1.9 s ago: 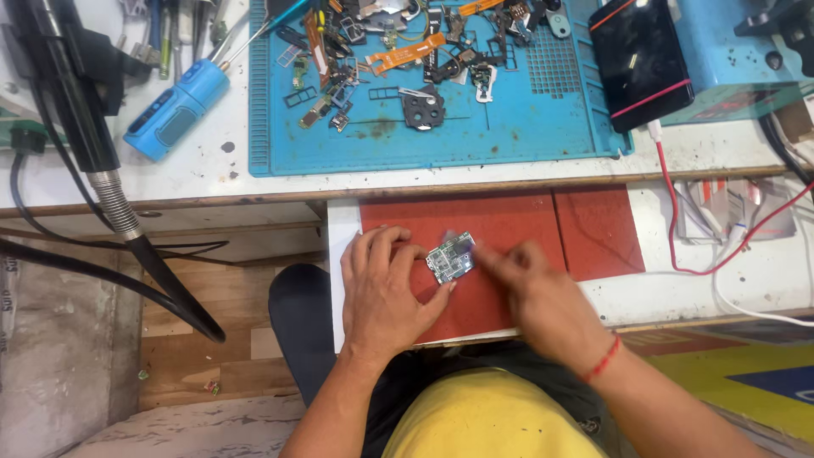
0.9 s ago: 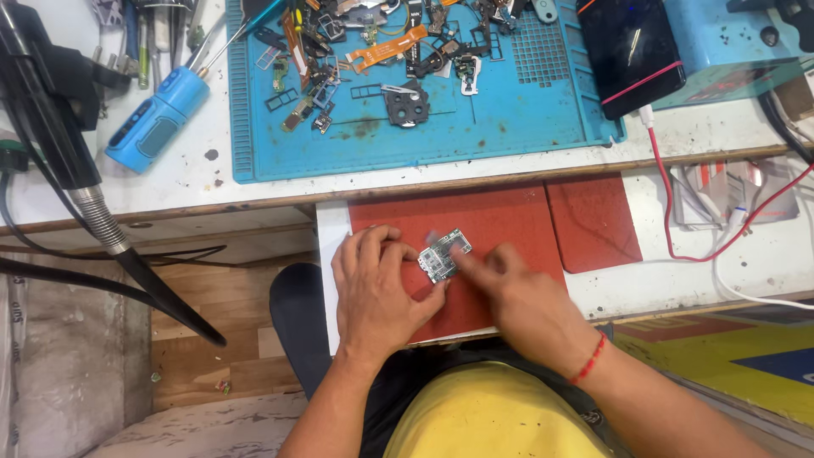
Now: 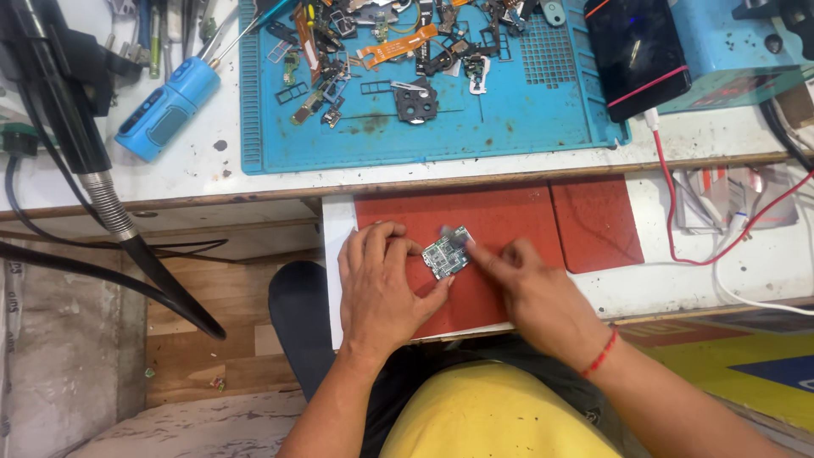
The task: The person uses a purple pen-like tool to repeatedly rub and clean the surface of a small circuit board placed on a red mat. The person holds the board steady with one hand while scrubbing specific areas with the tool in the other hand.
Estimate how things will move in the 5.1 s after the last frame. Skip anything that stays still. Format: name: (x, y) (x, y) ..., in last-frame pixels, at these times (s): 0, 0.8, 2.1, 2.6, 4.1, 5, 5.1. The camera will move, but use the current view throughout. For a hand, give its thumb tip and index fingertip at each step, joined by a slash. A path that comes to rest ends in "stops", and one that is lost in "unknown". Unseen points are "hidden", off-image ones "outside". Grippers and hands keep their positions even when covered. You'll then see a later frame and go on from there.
purple toothbrush: (463, 242) (453, 268) (464, 241) (447, 272) (471, 239) (468, 243) (467, 249)
right hand: (511, 283)/(472, 241) (510, 307)/(461, 263) (519, 282)/(475, 239) (514, 306)/(454, 265) (518, 276)/(481, 236) (519, 282)/(480, 242) (519, 291)/(476, 248)

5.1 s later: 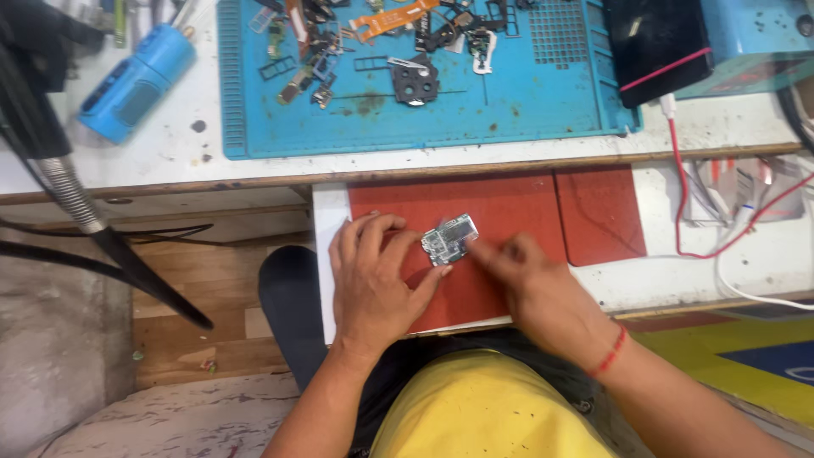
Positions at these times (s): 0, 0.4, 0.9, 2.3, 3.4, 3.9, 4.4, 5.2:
purple toothbrush: (462, 238) (458, 249) (444, 283) (404, 248) (409, 247) (418, 246) (421, 263) (404, 256)
small circuit board: (449, 240) (452, 244) (441, 238) stops
left hand: (444, 273)/(417, 239) (475, 300)/(454, 259) (436, 285)/(461, 306) (387, 279)/(393, 258) (392, 282)/(396, 255) (400, 280)/(401, 260) (398, 298)/(408, 266) (383, 290)/(392, 260)
right hand: (515, 283)/(471, 237) (495, 287)/(480, 252) (463, 260)/(446, 226) (468, 236)/(453, 207) (467, 240)/(452, 213) (467, 238)/(455, 209) (461, 250)/(439, 212) (462, 253)/(443, 216)

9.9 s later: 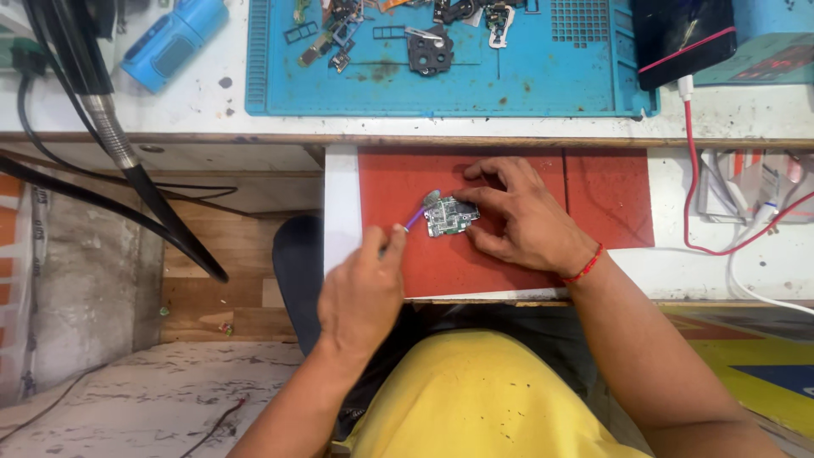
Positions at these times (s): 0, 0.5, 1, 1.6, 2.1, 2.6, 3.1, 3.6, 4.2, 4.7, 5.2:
purple toothbrush: (411, 223) (418, 237) (425, 242) (421, 237) (426, 246) (424, 240) (418, 224) (421, 240) (413, 228) (409, 230) (433, 241)
left hand: (391, 257)/(398, 230) (392, 270)/(405, 237) (396, 278)/(408, 246) (397, 270)/(409, 238) (397, 271)/(410, 246) (396, 269)/(409, 240) (396, 255)/(404, 225) (396, 275)/(409, 241) (394, 256)/(403, 231) (396, 254)/(388, 249) (404, 274)/(414, 242)

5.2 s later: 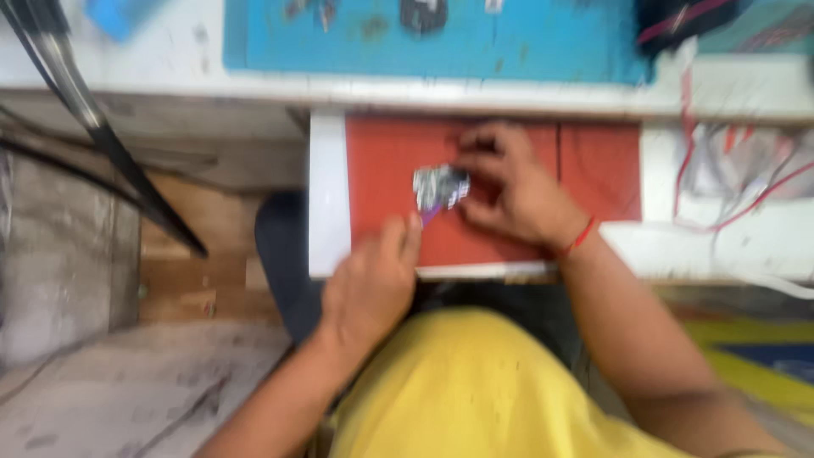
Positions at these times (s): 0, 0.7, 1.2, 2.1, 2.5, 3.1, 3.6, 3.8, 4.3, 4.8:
purple toothbrush: (427, 216) (434, 208) (415, 199) (443, 178) (433, 206) (440, 197) (461, 167) (460, 177) (457, 173) (437, 204)
left hand: (398, 250)/(408, 218) (406, 244)/(414, 215) (409, 228)/(407, 201) (437, 221)/(409, 177) (427, 215)/(407, 159) (434, 213)/(413, 175) (437, 214)/(420, 172) (437, 214)/(414, 170) (429, 204)/(416, 169) (434, 212)/(410, 178)
right hand: (465, 202)/(456, 163) (463, 206)/(461, 160) (461, 213)/(462, 157) (494, 235)/(456, 183) (487, 240)/(447, 187) (501, 226)/(456, 178) (500, 228)/(463, 177) (501, 236)/(466, 183) (500, 220)/(465, 175) (496, 234)/(457, 184)

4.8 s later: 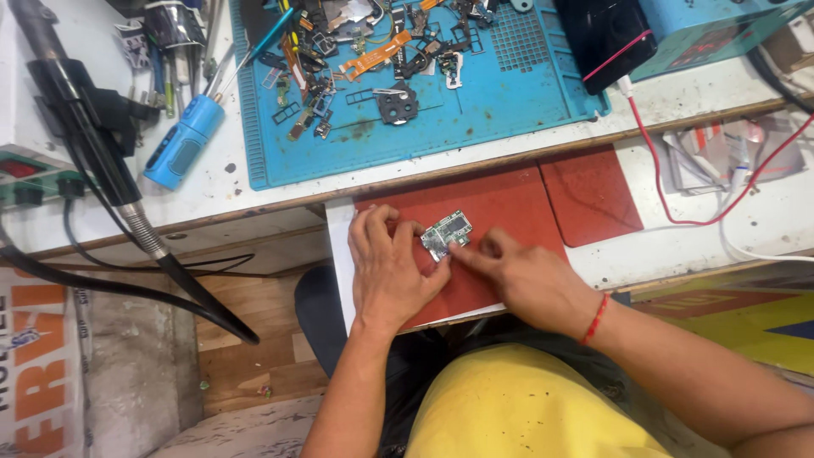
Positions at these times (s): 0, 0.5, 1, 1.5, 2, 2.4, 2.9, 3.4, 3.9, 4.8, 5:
purple toothbrush: (445, 248) (455, 236) (461, 218) (461, 229) (457, 210) (448, 247) (454, 244) (471, 212) (456, 225) (465, 219) (465, 214)

